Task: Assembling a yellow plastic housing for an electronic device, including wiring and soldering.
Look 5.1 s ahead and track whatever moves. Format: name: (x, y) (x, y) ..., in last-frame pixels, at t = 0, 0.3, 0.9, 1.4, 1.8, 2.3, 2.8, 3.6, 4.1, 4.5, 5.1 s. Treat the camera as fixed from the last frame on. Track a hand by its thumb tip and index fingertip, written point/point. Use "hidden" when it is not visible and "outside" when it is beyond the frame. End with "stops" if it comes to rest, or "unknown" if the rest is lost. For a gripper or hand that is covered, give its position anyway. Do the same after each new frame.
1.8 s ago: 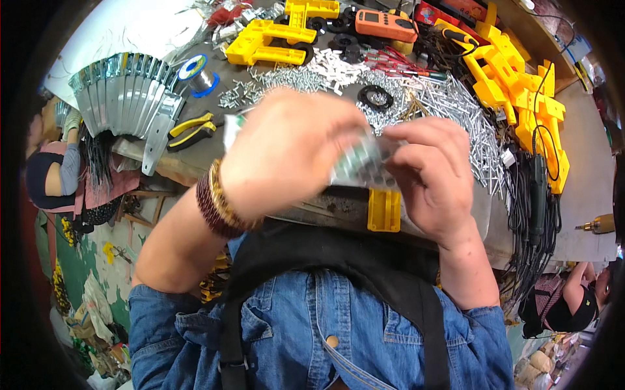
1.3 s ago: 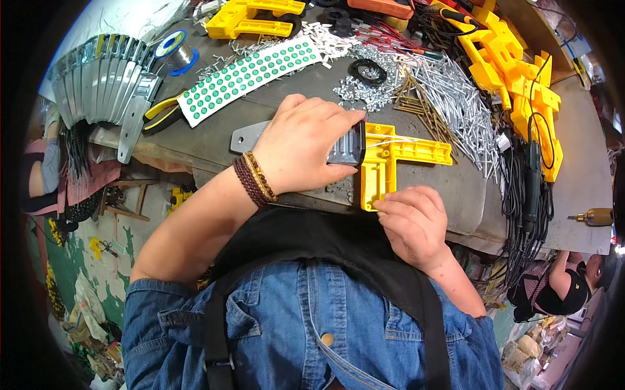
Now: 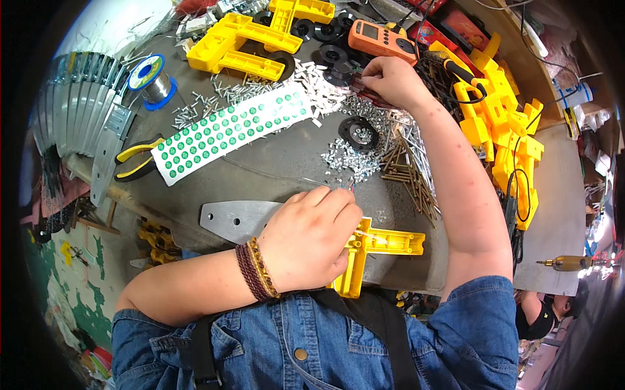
yellow housing with metal heating plate: (359, 241) (362, 240) (365, 241) (367, 242) (370, 242) (358, 245) (360, 252) (361, 257) (360, 259) (363, 260) (361, 255)
indicator light with red and black leads: hidden hidden hidden (370, 67) (356, 64) (375, 240) (376, 225) (374, 235) (370, 235) (383, 235) (385, 223)
left hand: (340, 249)/(347, 225) (338, 247)/(342, 229) (341, 249)/(344, 231) (341, 250)/(344, 233) (348, 246)/(348, 234) (360, 207)/(346, 209) (358, 210)/(344, 211) (359, 213)/(347, 213) (361, 214)/(351, 211) (365, 223)/(353, 220) (360, 226)/(352, 220)
right hand: (366, 80)/(368, 76) (364, 87)/(367, 83) (375, 63)/(376, 61) (371, 74)/(374, 68) (357, 72)/(362, 66) (388, 240)/(385, 233) (373, 232)/(381, 218) (395, 243)/(386, 233) (383, 256)/(387, 253) (376, 240)/(381, 221) (371, 239)/(375, 223)

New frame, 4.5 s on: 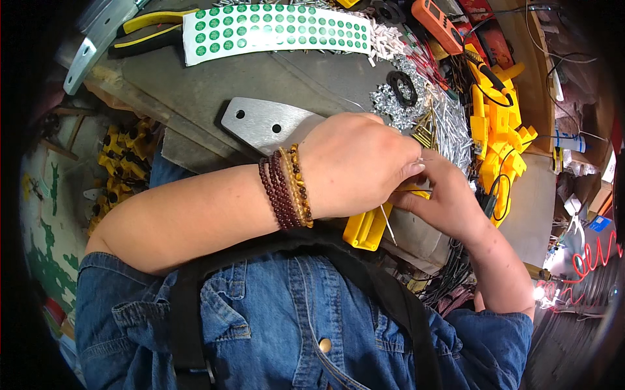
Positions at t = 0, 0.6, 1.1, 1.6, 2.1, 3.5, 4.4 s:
yellow housing with metal heating plate: (374, 213) (367, 208) (345, 194) (336, 185) stops
indicator light with red and black leads: (406, 190) (405, 180) (407, 183) (403, 183) (414, 174) (405, 166) (407, 175)
left hand: (412, 170)/(395, 166) (406, 172)/(395, 165) (386, 172)/(380, 162) (393, 170)/(396, 161) (394, 184)/(390, 172) (396, 167)/(394, 155) (390, 168)/(394, 159)
right hand: (399, 194)/(408, 176) (390, 192)/(392, 179) (419, 198)/(428, 194) (417, 188)/(424, 187) (419, 189)/(429, 184) (397, 181)/(392, 175) (424, 177)/(440, 157)

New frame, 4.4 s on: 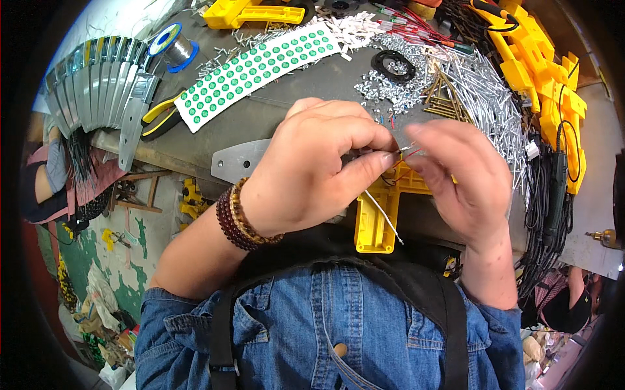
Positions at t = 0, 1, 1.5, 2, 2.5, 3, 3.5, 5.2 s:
yellow housing with metal heating plate: (371, 191) (371, 191) (371, 191) (371, 191) (402, 201) (396, 193) (394, 198) (374, 232)
indicator light with red and black leads: (396, 161) (416, 172) (422, 182) (426, 160) (426, 156) (418, 145) (415, 148) (421, 158)
small white insulating sleeve: hidden hidden hidden hidden (365, 47) (386, 88) (413, 154) (406, 156)
left hand: (377, 159)/(378, 148) (391, 202)/(382, 186) (399, 192)/(388, 180) (408, 192)/(396, 177) (403, 186)/(399, 173) (391, 159)/(383, 153) (394, 161)/(387, 153) (392, 205)/(392, 194)
right hand: (418, 156)/(425, 125) (425, 192)/(427, 190) (426, 188)/(429, 193) (428, 194)/(432, 188) (372, 49)/(370, 42) (427, 106)/(424, 92) (433, 160)/(432, 148) (416, 208)/(421, 195)

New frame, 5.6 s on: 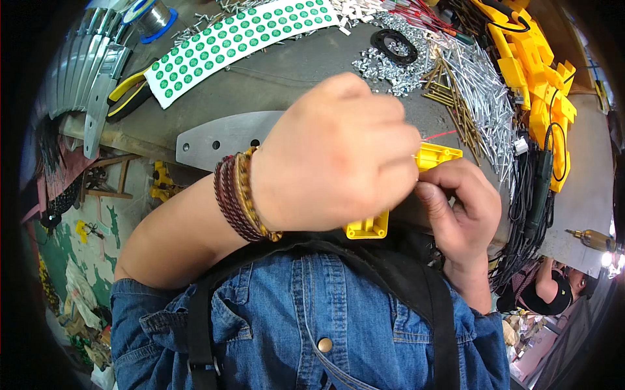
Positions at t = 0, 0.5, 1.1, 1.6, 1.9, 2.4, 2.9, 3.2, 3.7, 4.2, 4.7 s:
yellow housing with metal heating plate: (369, 220) (369, 220) (379, 140) (361, 164) (350, 155) (346, 148) stops
indicator light with red and black leads: (430, 136) (433, 141) (419, 141) (417, 146) stops
black power cord: hidden hidden hidden hidden (528, 194) (550, 204) (532, 195) (482, 210) (515, 217) (507, 199) (506, 196)
left hand: (388, 179)/(393, 171) (390, 192)/(390, 178) (380, 191)/(385, 178) (363, 185)/(389, 156) (331, 251)/(344, 218) (364, 294)/(383, 282) (471, 288)/(483, 250) (442, 230)/(432, 229) (428, 239)/(427, 233) (415, 46)/(410, 33) (419, 29)/(413, 24)
right hand: (413, 188)/(424, 181) (413, 195)/(419, 195) (400, 188)/(412, 183) (502, 165)/(500, 161) (518, 189)/(524, 194) (555, 198)/(552, 198) (582, 170)/(583, 143) (500, 153)/(520, 141) (439, 253)/(449, 233) (428, 212)/(433, 207) (420, 230)/(430, 221)

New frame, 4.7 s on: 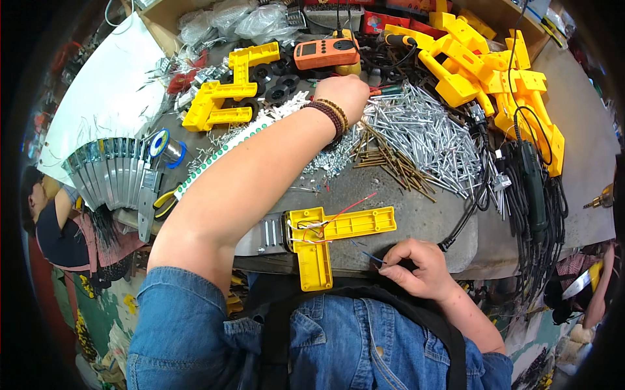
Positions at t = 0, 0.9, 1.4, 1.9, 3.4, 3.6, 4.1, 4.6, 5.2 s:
black power cord: (465, 216) (436, 216) (428, 224) (430, 223) (422, 225) (427, 223) (423, 216) (411, 214) (415, 213)
small white insulating sleeve: hidden (343, 226) (363, 266) (347, 258) (347, 271) hidden hidden hidden hidden
left hand: (356, 103)/(351, 100) (331, 230)/(333, 219) (348, 271)/(362, 259) (339, 266)/(338, 251) (327, 269)/(336, 261) (311, 251)/(309, 245) (324, 244)/(325, 237) (320, 247)/(326, 235) (320, 253)/(326, 248)
right hand: (380, 273)/(390, 264) (371, 257)/(370, 254) (368, 278)/(372, 286) (370, 275)/(372, 278) (349, 275)/(356, 267) (359, 266)/(361, 259) (349, 240)/(347, 240) (345, 238)/(347, 238) (355, 253)/(355, 244)

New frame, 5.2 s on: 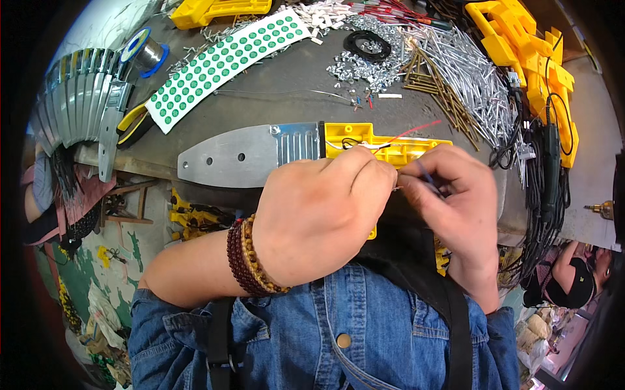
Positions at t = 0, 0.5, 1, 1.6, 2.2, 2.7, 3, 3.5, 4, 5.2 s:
indicator light with red and black leads: (394, 139) (394, 139) (394, 139) (435, 121) (427, 132) (436, 139) (434, 142) (438, 145) (439, 156) (446, 143)
black power cord: (496, 160) (491, 161) (499, 152) (508, 149) (519, 130) (470, 172) (524, 122) (519, 123) (518, 115) (478, 152)
left hand: (360, 192)/(372, 185) (365, 201)/(372, 188) (378, 217)/(391, 176) (416, 139)/(417, 125) (408, 139)/(413, 134) (409, 151)/(418, 143) (411, 154)/(421, 147) (410, 159)/(418, 152) stops
right hand: (406, 195)/(409, 185) (403, 202)/(406, 191) (419, 204)/(425, 195) (425, 155)/(428, 147) (437, 139)/(448, 123) (470, 166)/(469, 162) (439, 159)/(447, 143) (431, 152)/(444, 158) (449, 161)/(451, 163) (390, 38)/(388, 32)

